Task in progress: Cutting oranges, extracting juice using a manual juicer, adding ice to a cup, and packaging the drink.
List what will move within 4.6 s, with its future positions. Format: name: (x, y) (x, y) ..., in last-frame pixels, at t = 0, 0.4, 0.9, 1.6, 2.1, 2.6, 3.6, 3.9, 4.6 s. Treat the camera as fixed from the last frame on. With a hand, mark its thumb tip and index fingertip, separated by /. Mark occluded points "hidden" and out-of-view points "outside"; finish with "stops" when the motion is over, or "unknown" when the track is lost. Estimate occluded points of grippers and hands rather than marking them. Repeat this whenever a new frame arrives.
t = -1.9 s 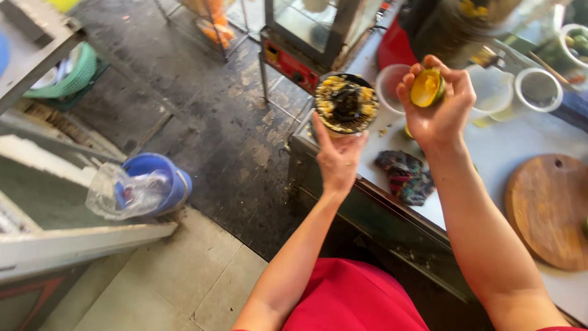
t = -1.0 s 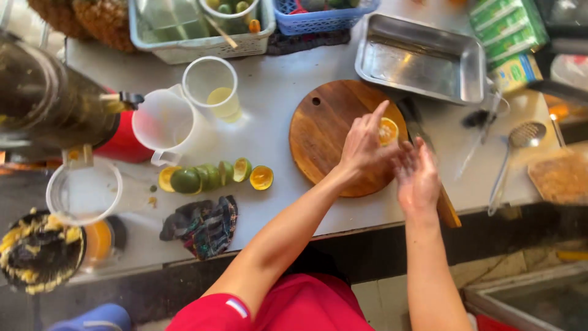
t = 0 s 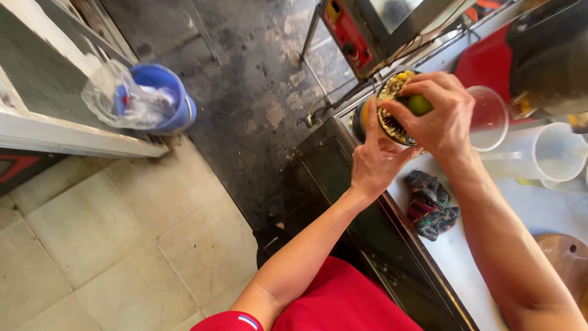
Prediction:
green orange half: (420, 104) (426, 101) (424, 99) (436, 102) (442, 103) (432, 100) (500, 168) (490, 189) (499, 231)
left hand: (419, 150)/(364, 100) (418, 148)/(367, 99) (419, 147)/(369, 100) (417, 146)/(370, 101) (416, 148)/(372, 101) (414, 145)/(367, 95) (419, 88)/(400, 62) (424, 41)/(407, 50) (394, 90)/(410, 63)
right hand: (386, 105)/(406, 91) (407, 86)/(409, 86) (416, 77)/(404, 87) (423, 85)/(410, 88) (426, 84)/(413, 89) (418, 78)/(403, 83) (513, 161)/(515, 149) (494, 176)/(511, 168) (454, 108)/(453, 89)

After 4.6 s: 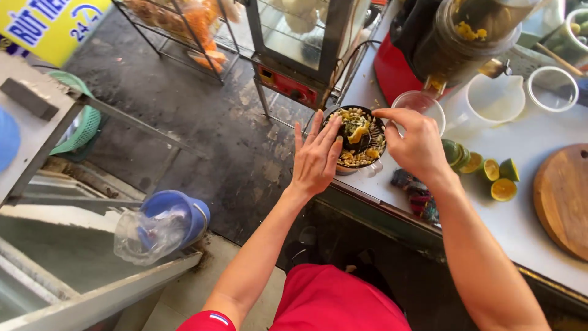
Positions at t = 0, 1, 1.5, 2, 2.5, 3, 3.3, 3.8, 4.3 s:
black juicer reamer and strainer: (355, 136) (355, 136) (347, 143) (385, 133) (415, 123) (415, 123) (415, 123) hidden hidden
dark patterned cloth: (418, 196) (418, 196) (418, 196) (418, 196) (418, 196) (464, 215) (560, 227) (505, 177) (505, 177)
left hand: (335, 141)/(334, 114) (319, 131)/(318, 121) (316, 141)/(314, 125) (347, 126)/(346, 113) (391, 120)/(386, 104) (459, 203)/(466, 188) (502, 241)/(515, 225) outside outside
right hand: (387, 127)/(377, 114) (424, 151)/(436, 143) (375, 158)/(381, 145) (422, 144)/(426, 136) (465, 172)/(470, 159) (528, 216)/(491, 227) outside outside outside

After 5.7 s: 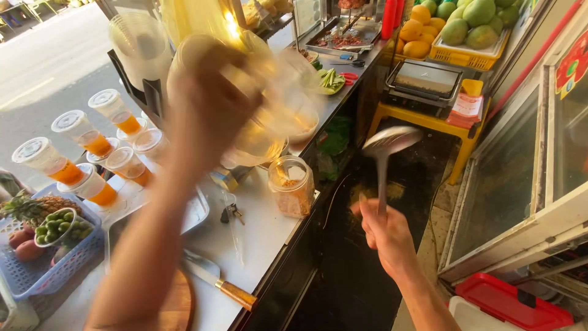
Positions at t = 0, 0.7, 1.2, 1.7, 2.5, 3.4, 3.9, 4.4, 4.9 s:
metal slotted ladle: (384, 165) (179, 26) (446, 65) (457, 221) outside outside (587, 300) outside outside
clear plastic cup: (280, 92) (228, 197) (223, 12) hidden hidden hidden hidden hidden hidden
tall clear plastic cup: hidden hidden (354, 57) (422, 258) (514, 324) (515, 299) (541, 301) (520, 289) (534, 285)
left hand: (250, 90)/(242, 71) (213, 204)/(206, 187) (193, 20)/outside (431, 284)/(413, 216) outside/(499, 300) (540, 320)/(524, 281) (557, 319)/(534, 279) (549, 311)/(530, 270) (546, 305)/(525, 262)
right hand: (363, 211)/(356, 217) (209, 63)/(225, 55) (392, 62)/(388, 62) (441, 261)/(437, 262) outside outside (577, 321)/(570, 321) outside outside

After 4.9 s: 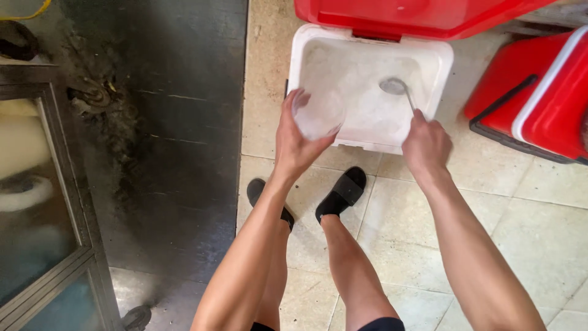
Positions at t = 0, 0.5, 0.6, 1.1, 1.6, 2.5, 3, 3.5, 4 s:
metal slotted ladle: (402, 94) (358, 115) (358, 113) (394, 118) (380, 116) (390, 126) hidden hidden hidden
tall clear plastic cup: (317, 114) (309, 128) (317, 127) (367, 110) (329, 127) (343, 135) outside outside outside
red cooler lid: (418, 17) (418, 17) (418, 17) (418, 17) (418, 17) (418, 17) (311, 175) hidden hidden
left hand: (335, 133)/(298, 87) (324, 142)/(292, 105) (329, 142)/(301, 102) (381, 133)/(355, 82) (360, 152)/(316, 101) (360, 157)/(321, 112) outside outside outside
right hand: (411, 130)/(412, 116) (386, 127)/(382, 133) (396, 131)/(390, 136) (419, 189)/(422, 160) (402, 139)/(401, 144) (402, 201)/(406, 177) (266, 235)/(270, 207) unknown

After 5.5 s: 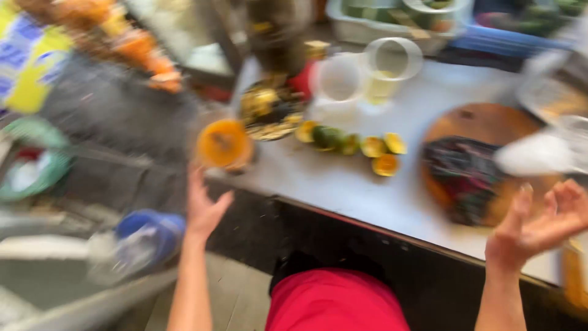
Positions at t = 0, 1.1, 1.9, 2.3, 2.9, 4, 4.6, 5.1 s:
clear juicer jug: (223, 143) (247, 105) outside outside (373, 7) (373, 11) (341, 12) (494, 30)
left hand: (232, 194)/(200, 160) (202, 149)/(185, 121) (369, 7)/(366, 19) (366, 17)/(358, 24) (373, 19)/(362, 31) (372, 21)/(361, 36) (345, 24)/(335, 36) (483, 62)/(435, 68)
right hand: (506, 193)/(549, 191) (295, 105)/(289, 128) outside outside outside outside outside (556, 29)/(533, 57)

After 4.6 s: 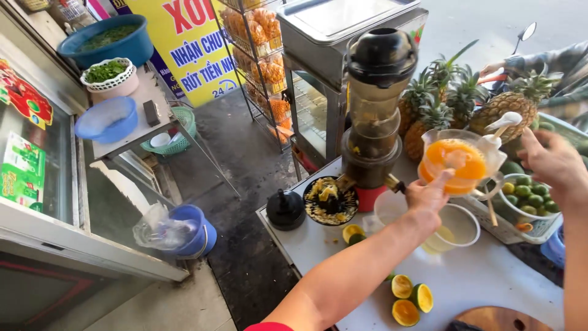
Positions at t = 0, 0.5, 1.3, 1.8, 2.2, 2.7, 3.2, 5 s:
clear juicer jug: (455, 161) (579, 278) outside outside outside outside outside hidden
left hand: (452, 171)/(439, 173) (549, 298)/(508, 265) outside outside outside outside outside unknown
right hand: (529, 132)/(528, 137) outside outside outside outside outside outside outside

